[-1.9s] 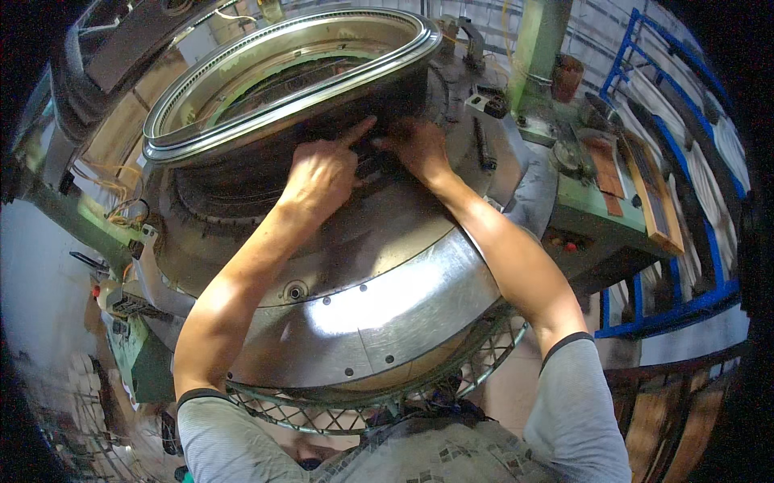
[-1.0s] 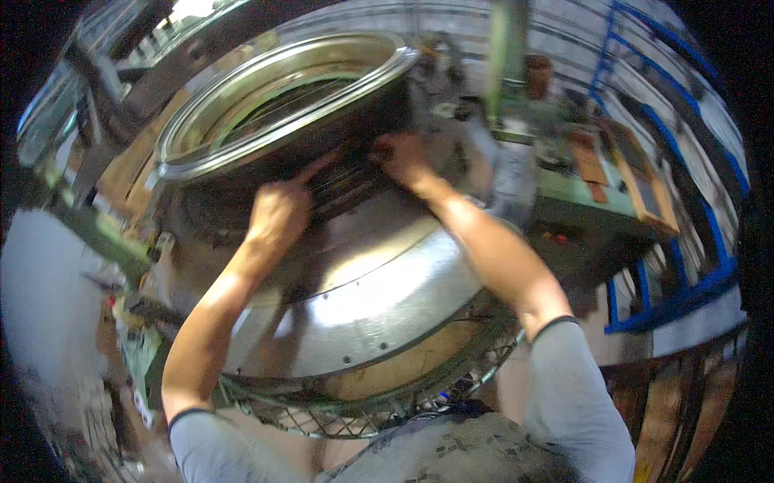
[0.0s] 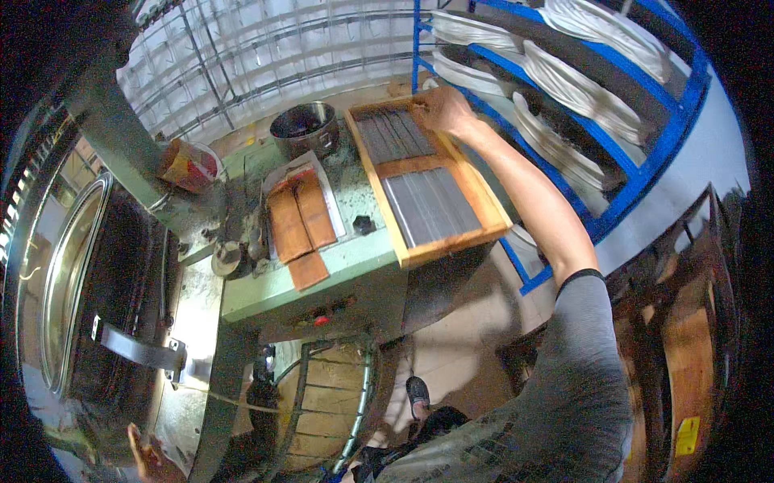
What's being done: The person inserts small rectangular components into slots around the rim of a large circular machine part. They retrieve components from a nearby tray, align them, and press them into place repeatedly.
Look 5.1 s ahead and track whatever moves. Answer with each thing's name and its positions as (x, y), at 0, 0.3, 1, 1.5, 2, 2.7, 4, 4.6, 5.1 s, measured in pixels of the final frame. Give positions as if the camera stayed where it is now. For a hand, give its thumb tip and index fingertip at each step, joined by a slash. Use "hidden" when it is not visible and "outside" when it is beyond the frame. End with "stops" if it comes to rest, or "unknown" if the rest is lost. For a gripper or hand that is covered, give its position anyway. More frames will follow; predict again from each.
bunch of thin metal needles: hidden hidden (373, 119) (377, 93) (215, 393) (121, 467) outside outside (142, 482)
bunch of thin metal needles: hidden hidden hidden hidden (232, 392) (122, 462) (164, 480) (146, 479) (146, 478)
blue-handled lever: (337, 475) (337, 475) (337, 475) (337, 475) (337, 475) (337, 475) outside outside outside
left hand: (142, 434)/(122, 419) (202, 444)/(185, 432) (234, 427)/(218, 415) (274, 410)/(261, 399) (211, 400)/(183, 376) (118, 460)/(96, 445) outside/(144, 471) outside/(138, 474) outside/(143, 472)
right hand: (416, 113)/(415, 104) (397, 116)/(389, 105) (392, 111)/(390, 108) (406, 96)/(403, 93) (279, 384)/(247, 366) (293, 475)/(299, 467) outside outside outside

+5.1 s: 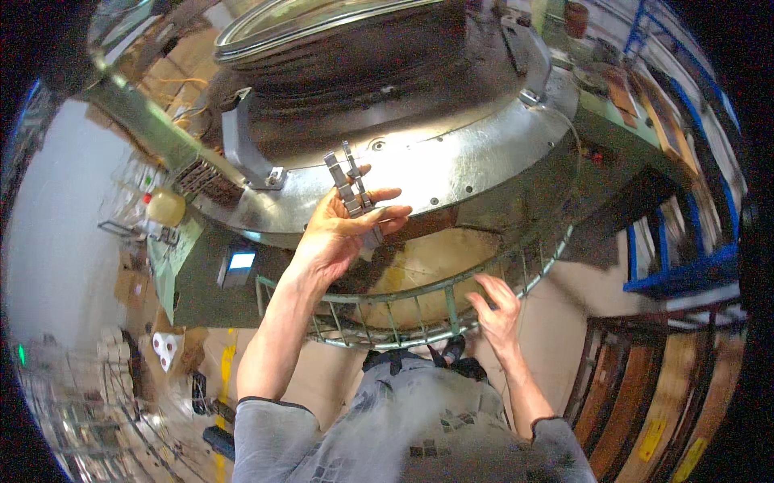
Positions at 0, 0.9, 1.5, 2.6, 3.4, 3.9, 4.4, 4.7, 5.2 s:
bunch of thin metal needles: (358, 179) (357, 200) (371, 160) (344, 87) (344, 86) (352, 90) (366, 106) stops
bunch of thin metal needles: (343, 190) (347, 205) stops
left hand: (380, 212)/(369, 170) (332, 218)/(335, 166) (327, 161)/(324, 130) (346, 81)/(336, 71) (346, 78)/(334, 62) (357, 90)/(348, 76) (370, 110)/(370, 95) (368, 108)/(368, 95) (366, 110)/(365, 101)
right hand: (467, 301)/(475, 283) (360, 235)/(363, 234) (380, 204)/(382, 201) (365, 108)/(364, 103) (367, 115)/(371, 112) (370, 124)/(366, 119) (365, 87)/(363, 71) (368, 74)/(368, 71) (368, 73)/(373, 84)

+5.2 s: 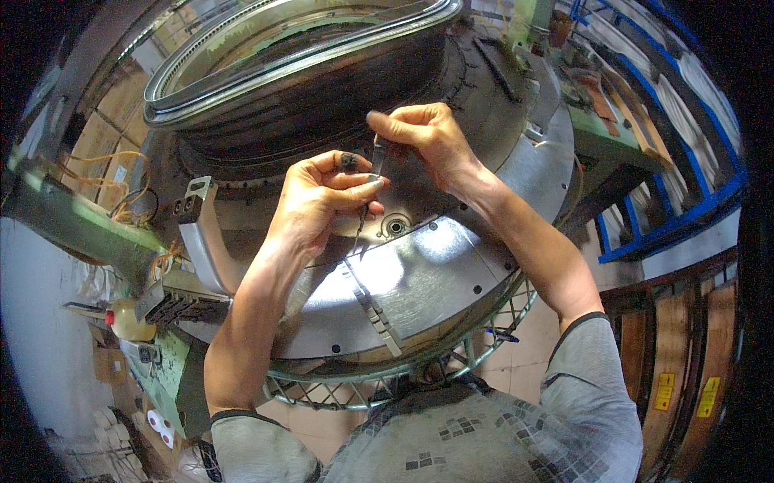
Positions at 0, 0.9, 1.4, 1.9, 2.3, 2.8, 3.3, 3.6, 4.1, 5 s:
bunch of thin metal needles: (373, 175) (340, 149) (310, 124) (310, 119) stops
left hand: (373, 182)/(366, 168) (346, 152)/(337, 144) (313, 150)/(315, 142) (305, 157)/(308, 156) (304, 165)/(308, 157) (307, 157)/(310, 155) (308, 157)/(311, 156) (307, 163)/(311, 159) (311, 158)/(313, 157) (310, 156)/(313, 156)
right hand: (369, 130)/(373, 142) (363, 182)/(361, 181) (336, 158)/(333, 154) (332, 153)/(330, 149) stops

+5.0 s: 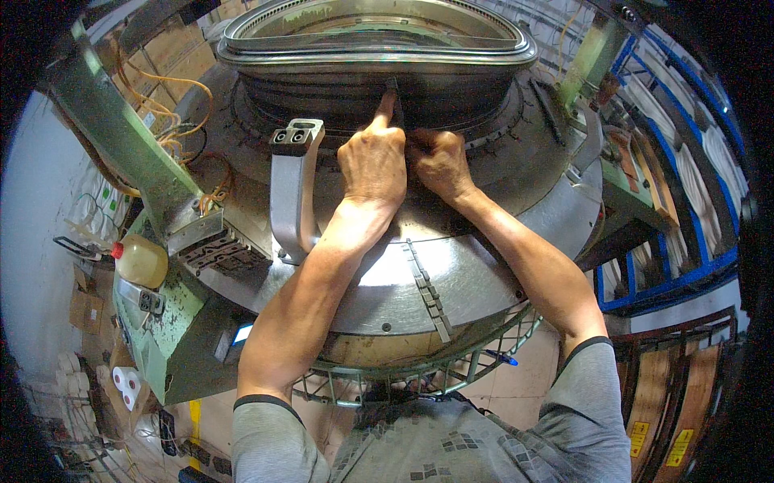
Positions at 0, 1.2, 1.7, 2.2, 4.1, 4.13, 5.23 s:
right hand: (409, 147)/(402, 139) (395, 156)/(402, 159) (388, 126)/(393, 125) (395, 114)/(407, 112) (423, 156)/(416, 155) (424, 156)/(417, 154) (411, 148)/(414, 147)

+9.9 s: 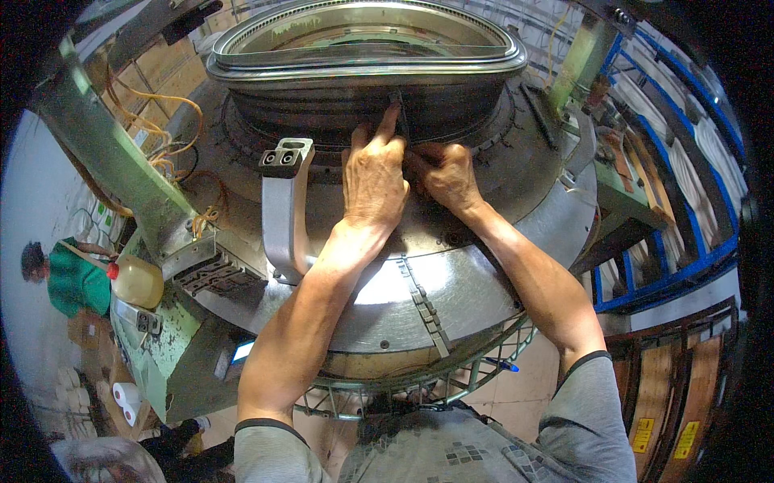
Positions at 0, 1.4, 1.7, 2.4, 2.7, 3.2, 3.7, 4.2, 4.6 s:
left hand: (391, 170)/(397, 150) (391, 168)/(397, 147) (391, 166)/(398, 145) (391, 171)/(399, 142) (387, 162)/(389, 150) (389, 155)/(387, 162) (389, 150)/(384, 156) (396, 152)/(398, 145) (396, 158)/(405, 151)
right hand: (407, 158)/(410, 160) (405, 159)/(410, 159) (406, 157)/(410, 158) (409, 156)/(411, 158) (404, 162)/(413, 166) (401, 155)/(409, 158) (398, 121)/(416, 122) (400, 115)/(416, 119) (385, 117)/(400, 127)

